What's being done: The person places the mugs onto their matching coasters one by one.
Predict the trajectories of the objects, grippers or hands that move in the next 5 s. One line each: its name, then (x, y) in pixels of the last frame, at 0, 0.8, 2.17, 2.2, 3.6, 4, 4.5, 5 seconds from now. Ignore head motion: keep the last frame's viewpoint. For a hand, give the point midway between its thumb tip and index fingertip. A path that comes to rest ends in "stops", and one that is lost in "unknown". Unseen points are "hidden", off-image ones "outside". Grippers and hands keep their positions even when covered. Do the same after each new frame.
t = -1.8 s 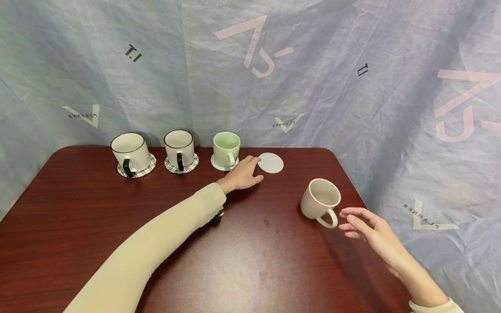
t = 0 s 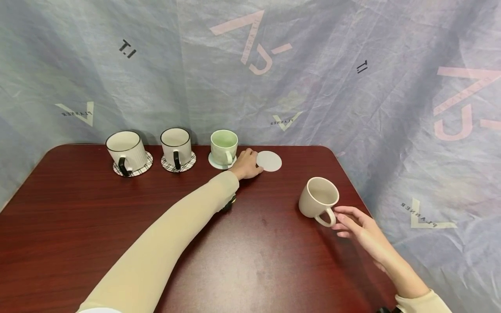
beige mug: (319, 198) (319, 198) (317, 199) (317, 199) (311, 186) (305, 180) (300, 174) (293, 167)
right hand: (337, 212) (332, 215) (327, 216) (327, 216) (323, 203) (316, 195) (311, 187) (303, 179)

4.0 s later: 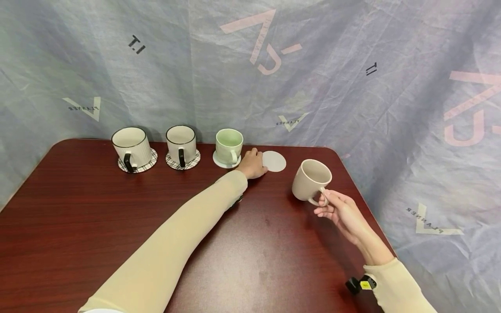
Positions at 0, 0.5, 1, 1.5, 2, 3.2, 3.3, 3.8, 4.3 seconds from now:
beige mug: (311, 181) (306, 174) (299, 167) (294, 160) (288, 154) (281, 149) (281, 149) (279, 149) hidden
right hand: (322, 196) (317, 188) (309, 180) (302, 173) (295, 166) (286, 159) stops

